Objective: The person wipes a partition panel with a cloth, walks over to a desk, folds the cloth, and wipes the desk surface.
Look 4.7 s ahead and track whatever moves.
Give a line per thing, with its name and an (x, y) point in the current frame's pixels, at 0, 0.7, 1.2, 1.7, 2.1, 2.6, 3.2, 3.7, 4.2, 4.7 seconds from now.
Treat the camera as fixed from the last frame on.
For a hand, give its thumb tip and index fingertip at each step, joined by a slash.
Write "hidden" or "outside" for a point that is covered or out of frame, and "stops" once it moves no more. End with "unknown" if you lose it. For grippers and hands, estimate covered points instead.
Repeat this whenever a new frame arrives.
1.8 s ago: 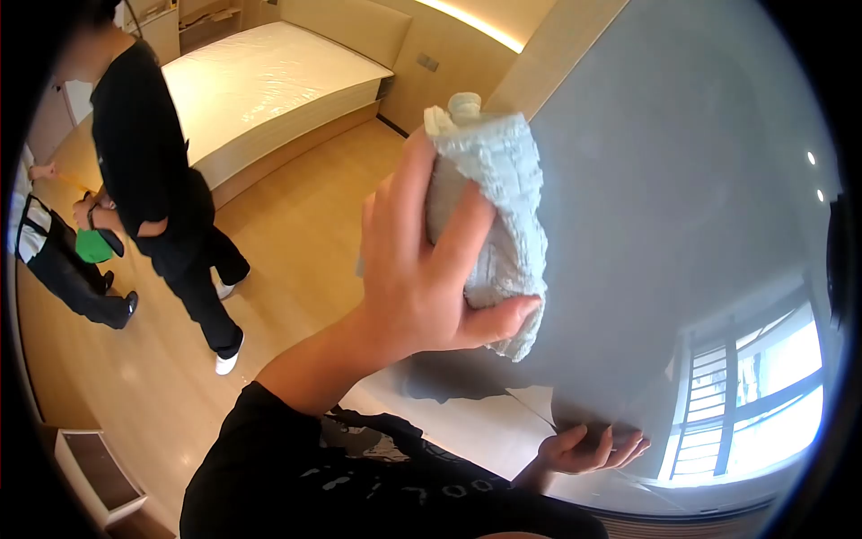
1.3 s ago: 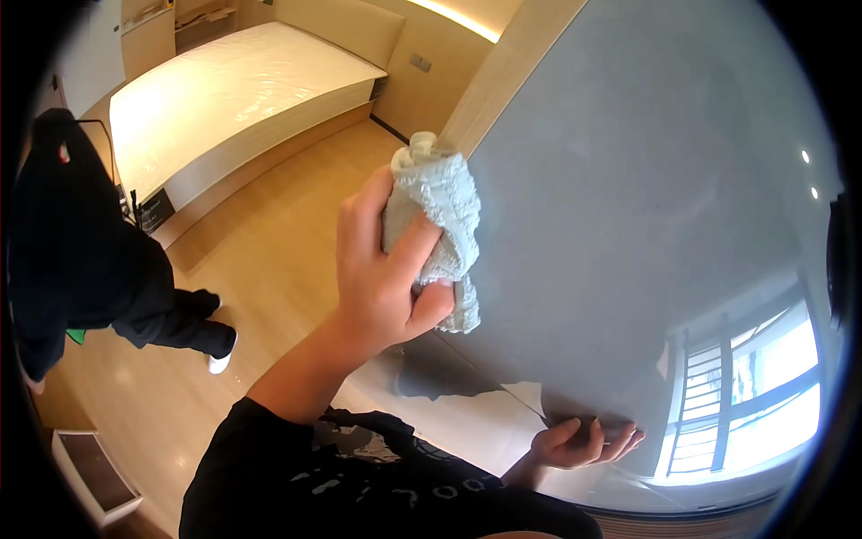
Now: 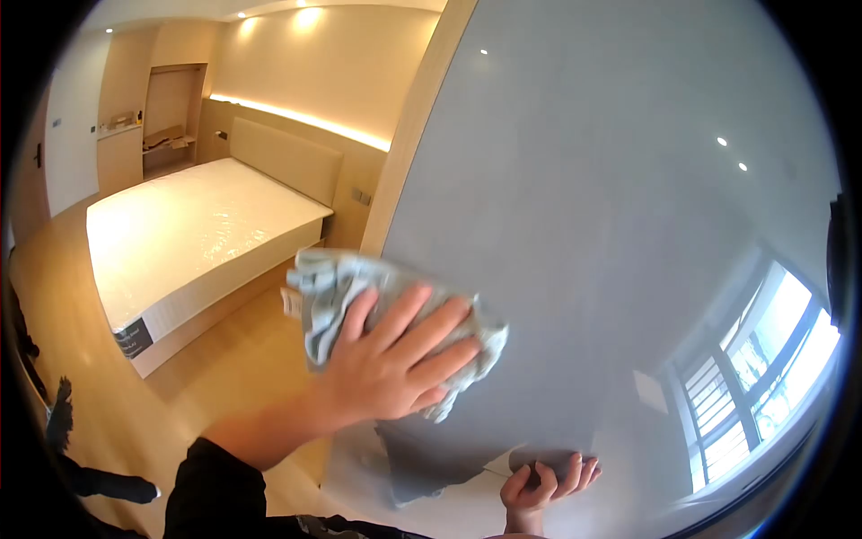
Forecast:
light green cloth: (391, 317) (412, 204) (344, 383) (346, 388) (347, 379) (365, 335) (388, 310) (414, 274) (408, 285) (423, 286)
left hand: (441, 378)/(467, 343) (474, 236)/(472, 165) (341, 387)/(330, 368) (338, 390)/(339, 378) (336, 382)/(353, 375) (354, 354)/(377, 323) (375, 310)/(396, 303) (368, 313)/(401, 272) (342, 300)/(401, 292) (350, 262)/(384, 265)
right hand: (533, 469)/(541, 466) (537, 472)/(541, 467) (535, 466)/(542, 461) (553, 458)/(564, 455) (549, 447)/(574, 444) (519, 419)/(558, 423) (426, 409)/(467, 432) (318, 353)/(344, 425) (312, 326)/(321, 351) (393, 310)/(384, 336)

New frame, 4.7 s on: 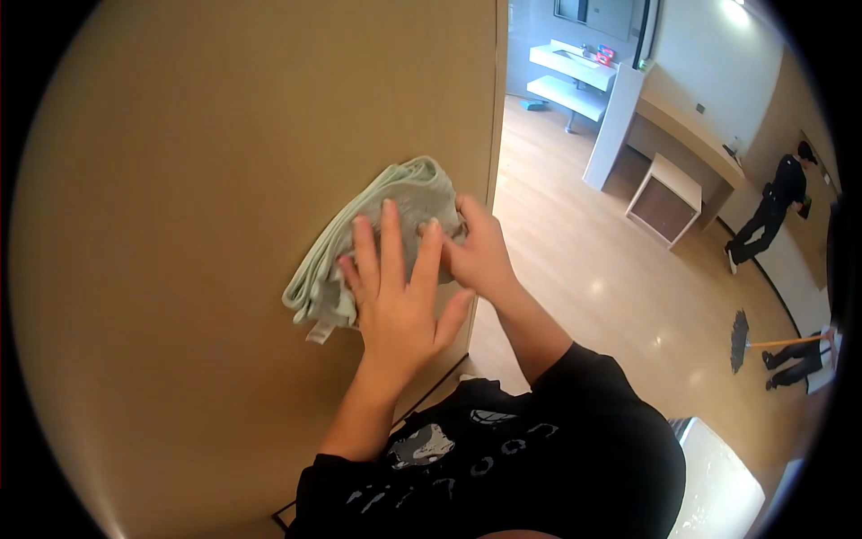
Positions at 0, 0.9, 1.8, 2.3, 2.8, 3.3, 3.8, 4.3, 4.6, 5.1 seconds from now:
light green cloth: (377, 236) (467, 171) (417, 130) (457, 89) outside (460, 166) outside (475, 140) (459, 163) outside
left hand: (471, 289)/(433, 229) (238, 413)/(228, 397) (237, 385)/(210, 355) (265, 418)/(233, 385) (259, 404)/(232, 374) (258, 406)/(231, 379) (263, 415)/(234, 385) (244, 402)/(214, 372) (258, 402)/(230, 374) (216, 348)/(202, 320)
right hand: (423, 231)/(439, 213) (480, 148)/(502, 125) (392, 156)/(443, 99) (441, 88)/(482, 37) unknown

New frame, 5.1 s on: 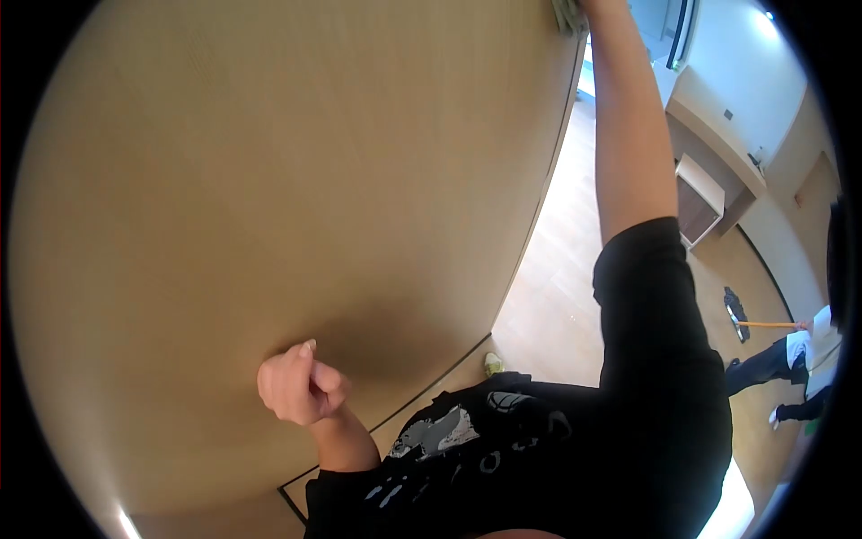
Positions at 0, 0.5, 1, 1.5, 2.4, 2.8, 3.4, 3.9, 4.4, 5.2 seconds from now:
light green cloth: (566, 13) (492, 214) (461, 94) (468, 128) (467, 210) (526, 71) (429, 255) (519, 123) (496, 249) (519, 261)
left hand: (307, 363)/(299, 342) outside outside outside outside (213, 426)/(185, 413) (211, 375)/(173, 388) (216, 386)/(181, 397) (218, 390)/(186, 397) (234, 393)/(202, 399)
right hand: outside (483, 218)/(513, 182) (448, 65)/outside (438, 134)/(495, 49) (443, 223)/(487, 155) outside (404, 299)/(388, 269) (526, 103)/(552, 58) (494, 247)/(517, 223) (541, 240)/(528, 227)

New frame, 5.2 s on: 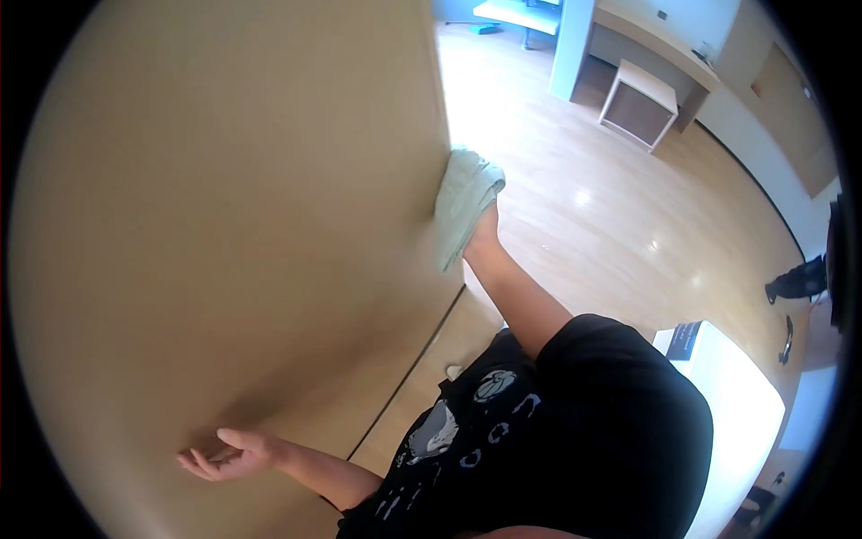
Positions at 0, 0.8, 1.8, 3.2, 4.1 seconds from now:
light green cloth: (465, 202) (699, 214) (745, 184) (750, 113) (738, 81)
left hand: (216, 430)/(190, 445) (689, 197)/(693, 185) (746, 39)/(746, 24) (731, 27)/(727, 20) (717, 10)/(716, 5)
right hand: (481, 173)/(464, 164) (713, 207)/(704, 199) (748, 183)/(750, 182) (750, 111)/(748, 110) (736, 78)/(734, 79)

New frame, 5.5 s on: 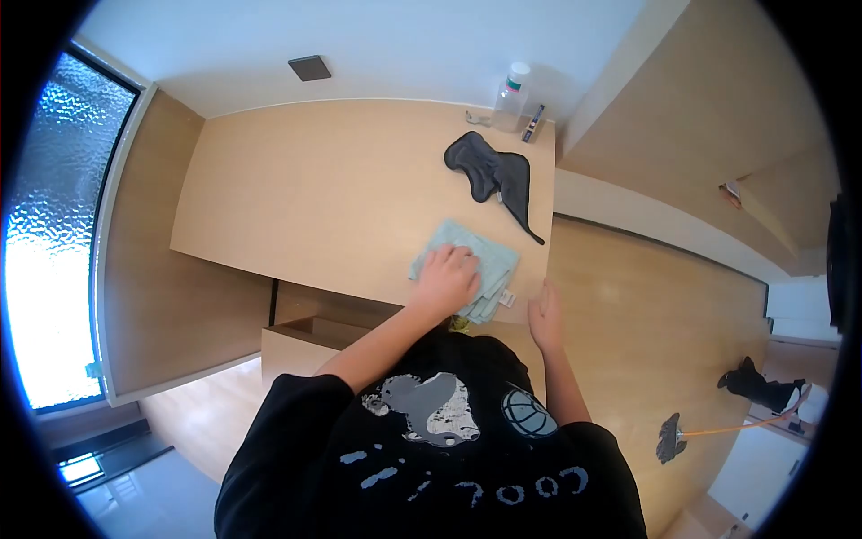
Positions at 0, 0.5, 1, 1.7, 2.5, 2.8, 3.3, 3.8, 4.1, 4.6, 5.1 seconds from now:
light green cloth: (465, 271) (452, 268) (331, 233) (318, 233) (316, 229) (323, 232) (323, 232) (319, 230) (323, 231) (320, 230) (325, 217)
left hand: (475, 280)/(476, 259) (478, 277)/(480, 248) (350, 238)/(349, 212) (343, 216)/(345, 211) (337, 202)/(340, 200) (352, 202)/(352, 199) (349, 196)/(345, 187) (319, 239)/(316, 205) (330, 246)/(331, 212) (345, 255)/(350, 215) (347, 233)/(356, 201)
right hand: (530, 301)/(544, 282) (523, 287)/(542, 264) (420, 264)/(424, 245) (347, 248)/(358, 239) (328, 249)/(344, 253) (346, 251)/(355, 262) (351, 255)/(369, 267) (327, 248)/(335, 217) (332, 249)/(344, 217) (451, 277)/(484, 271) (500, 281)/(530, 297)

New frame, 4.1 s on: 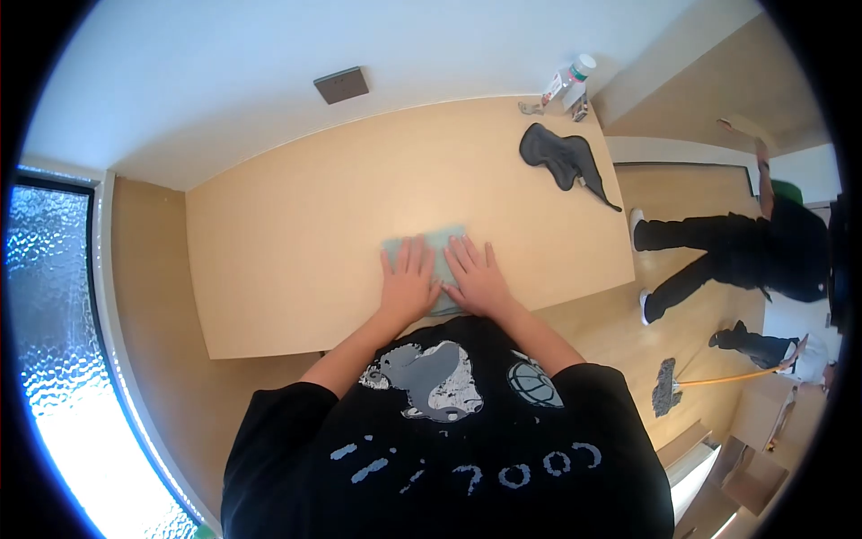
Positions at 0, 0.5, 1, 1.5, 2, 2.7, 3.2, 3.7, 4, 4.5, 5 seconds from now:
light green cloth: (428, 271) (426, 271) (429, 255) (433, 207) (434, 206) (490, 140) (489, 141) (345, 180) (217, 258) (205, 264) (348, 262)
left hand: (440, 283)/(430, 247) (470, 289)/(459, 246) (464, 265)/(458, 229) (460, 218)/(456, 183) (468, 244)/(454, 192) (517, 166)/(509, 127) (517, 155)/(509, 122) (366, 184)/(349, 155) (221, 245)/(203, 242) (214, 247)/(198, 249) (372, 263)/(352, 236)
right hand: (448, 287)/(451, 249) (558, 273)/(583, 258) (594, 263)/(619, 269) (587, 265)/(610, 267) (613, 247)/(634, 250) (617, 245)/(637, 248) (613, 243)/(634, 247) (600, 250)/(620, 255) (584, 252)/(609, 254) (576, 256)/(604, 254) (572, 264)/(600, 252)

